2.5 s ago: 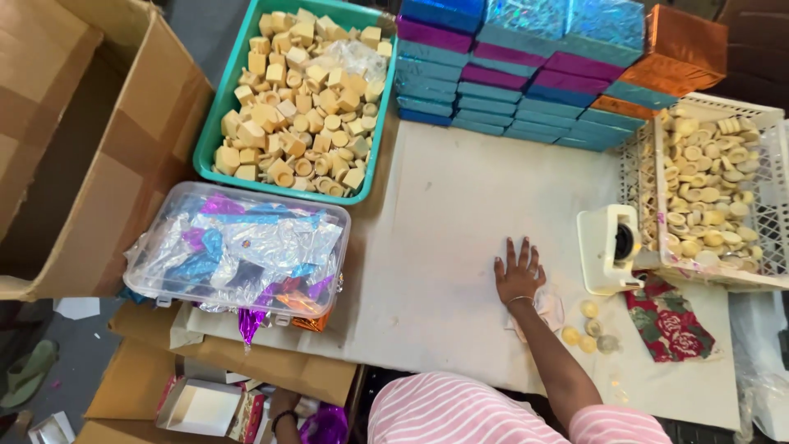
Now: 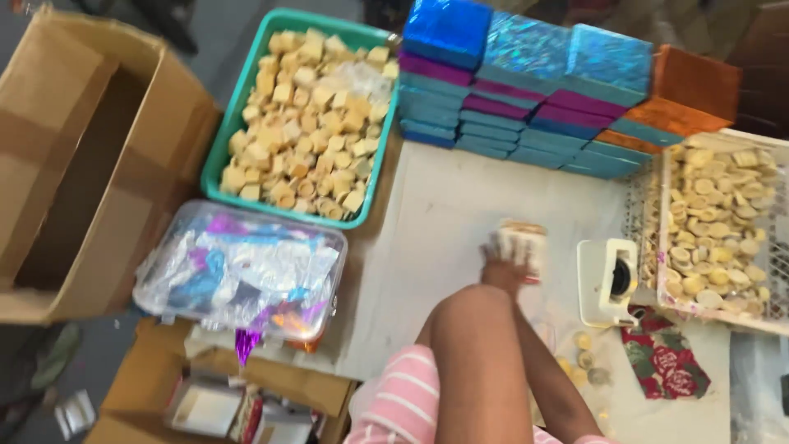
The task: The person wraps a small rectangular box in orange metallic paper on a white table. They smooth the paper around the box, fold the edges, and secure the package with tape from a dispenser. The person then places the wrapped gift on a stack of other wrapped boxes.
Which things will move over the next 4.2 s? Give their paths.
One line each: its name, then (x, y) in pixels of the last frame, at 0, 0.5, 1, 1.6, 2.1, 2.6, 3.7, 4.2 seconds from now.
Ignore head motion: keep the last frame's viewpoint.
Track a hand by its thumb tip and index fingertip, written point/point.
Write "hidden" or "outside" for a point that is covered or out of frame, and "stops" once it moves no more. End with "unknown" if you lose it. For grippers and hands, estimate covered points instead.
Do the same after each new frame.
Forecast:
pale pink cloth: hidden (514, 359) (445, 238) (414, 215) (409, 218) (408, 225) (490, 256) (518, 274)
crumpled clear plastic bag: (355, 81) (355, 81) (355, 81) (355, 81) (353, 77) (293, 145) (463, 260) outside
right hand: (535, 261)/(520, 237) (505, 366)/(527, 343) (451, 252)/(449, 236) (414, 237)/(415, 215) (411, 241)/(411, 216) (409, 243)/(411, 221) (494, 264)/(498, 242) (537, 283)/(526, 269)

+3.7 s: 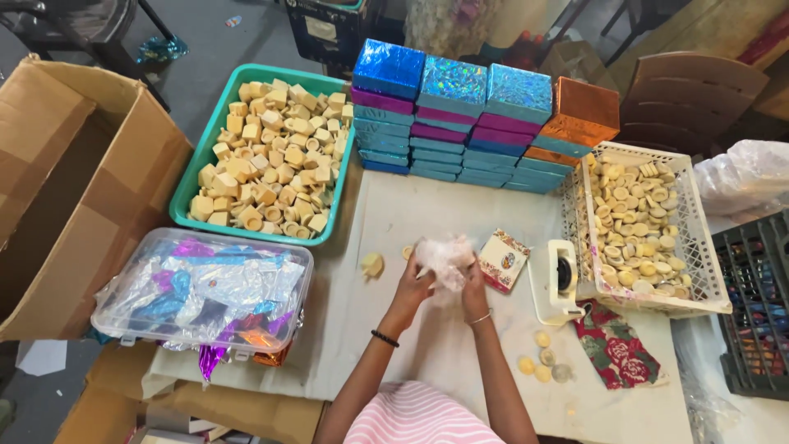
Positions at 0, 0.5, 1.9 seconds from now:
pale pink cloth: (460, 254) (488, 273) (445, 269)
crumpled clear plastic bag: (438, 261) (251, 36) (200, 123)
round wooden cap: (408, 252) (408, 252) (445, 196)
left hand: (437, 275)/(426, 246) (269, 126)/(253, 113) (444, 206)/(446, 197)
right hand: (466, 265)/(469, 246) (508, 283)/(498, 273) (458, 274)/(455, 275)

